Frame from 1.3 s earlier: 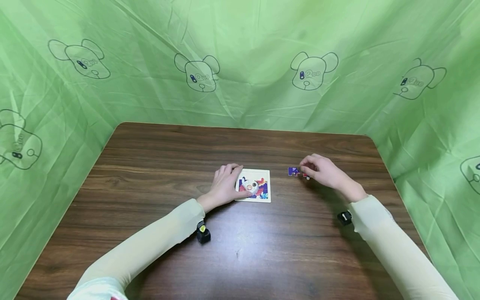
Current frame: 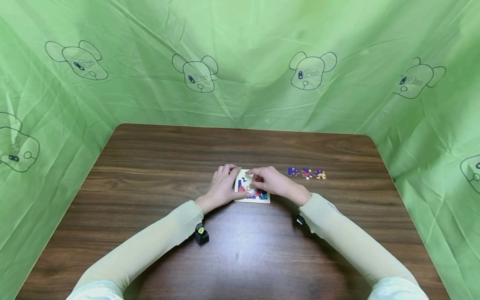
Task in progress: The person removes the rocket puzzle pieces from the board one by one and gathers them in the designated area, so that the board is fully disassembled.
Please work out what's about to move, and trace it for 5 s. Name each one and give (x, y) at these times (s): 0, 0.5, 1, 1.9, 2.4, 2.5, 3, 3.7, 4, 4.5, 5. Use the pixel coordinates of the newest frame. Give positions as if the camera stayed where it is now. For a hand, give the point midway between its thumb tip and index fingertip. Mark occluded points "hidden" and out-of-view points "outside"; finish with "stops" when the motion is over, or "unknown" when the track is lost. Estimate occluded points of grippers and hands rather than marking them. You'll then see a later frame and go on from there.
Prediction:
purple, white and pink puzzle piece: (242, 183) (242, 183) (242, 183) (243, 182) (243, 181) (243, 181) (243, 182) (245, 181) (253, 183) (272, 187) (288, 191)
right hand: (247, 180) (244, 183) (244, 183) (245, 184) (245, 183) (245, 183) (244, 180) (248, 178) (258, 180) (276, 186) (290, 189)

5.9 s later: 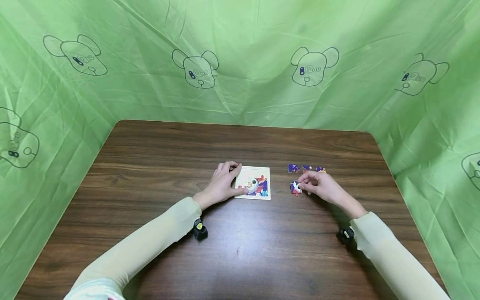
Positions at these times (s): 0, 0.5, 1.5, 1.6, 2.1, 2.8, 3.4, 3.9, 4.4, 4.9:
right hand: (300, 187) (299, 184) (297, 186) (297, 186) (290, 180) (263, 178) (255, 182) stops

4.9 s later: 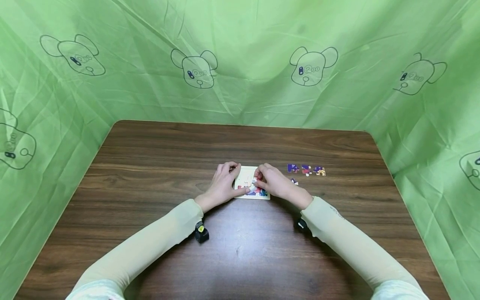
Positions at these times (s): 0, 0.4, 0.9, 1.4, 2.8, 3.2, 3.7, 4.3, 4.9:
white rocket window puzzle piece: (252, 183) (252, 183) (252, 183) (252, 183) (253, 182) (252, 181) (254, 179) (276, 178) (301, 183)
right hand: (254, 182) (254, 182) (254, 181) (254, 184) (254, 180) (255, 179) (258, 177) (280, 177) (307, 181)

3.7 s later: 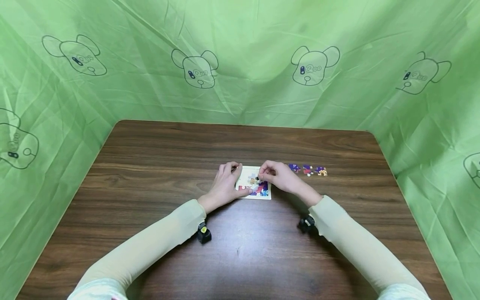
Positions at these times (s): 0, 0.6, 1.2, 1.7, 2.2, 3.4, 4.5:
white rocket window puzzle piece: (255, 179) (277, 178) (302, 183) (310, 186) (309, 186) (309, 186) hidden
right hand: (259, 178) (281, 177) (308, 181) (316, 184) (315, 184) (313, 187) (273, 179)

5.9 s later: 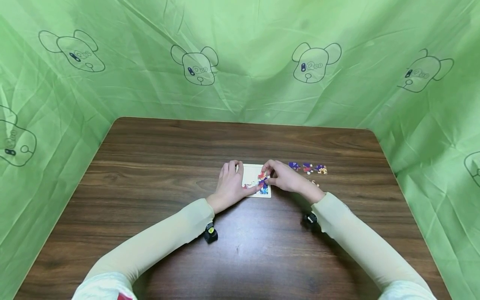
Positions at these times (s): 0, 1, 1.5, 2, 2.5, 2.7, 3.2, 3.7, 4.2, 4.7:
orange and purple puzzle piece: (263, 179) (269, 177) (292, 175) (314, 177) (328, 182) stops
right hand: (263, 178) (270, 175) (296, 176) (319, 177) (334, 180) (332, 182) stops

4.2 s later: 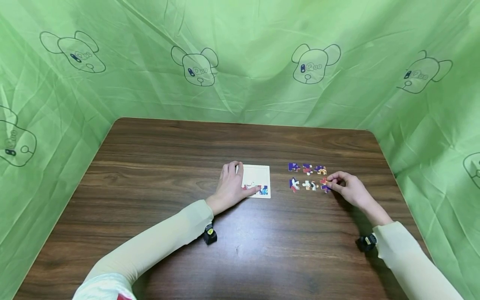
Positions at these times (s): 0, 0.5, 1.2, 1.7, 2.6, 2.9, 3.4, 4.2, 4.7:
left hand: (249, 176) (249, 176) (249, 177) (245, 178) (245, 179) (240, 180) (238, 180) unknown
right hand: (328, 183) (328, 183) (325, 172) (294, 174) (250, 183) (250, 183) (247, 187) (245, 192) (246, 191)

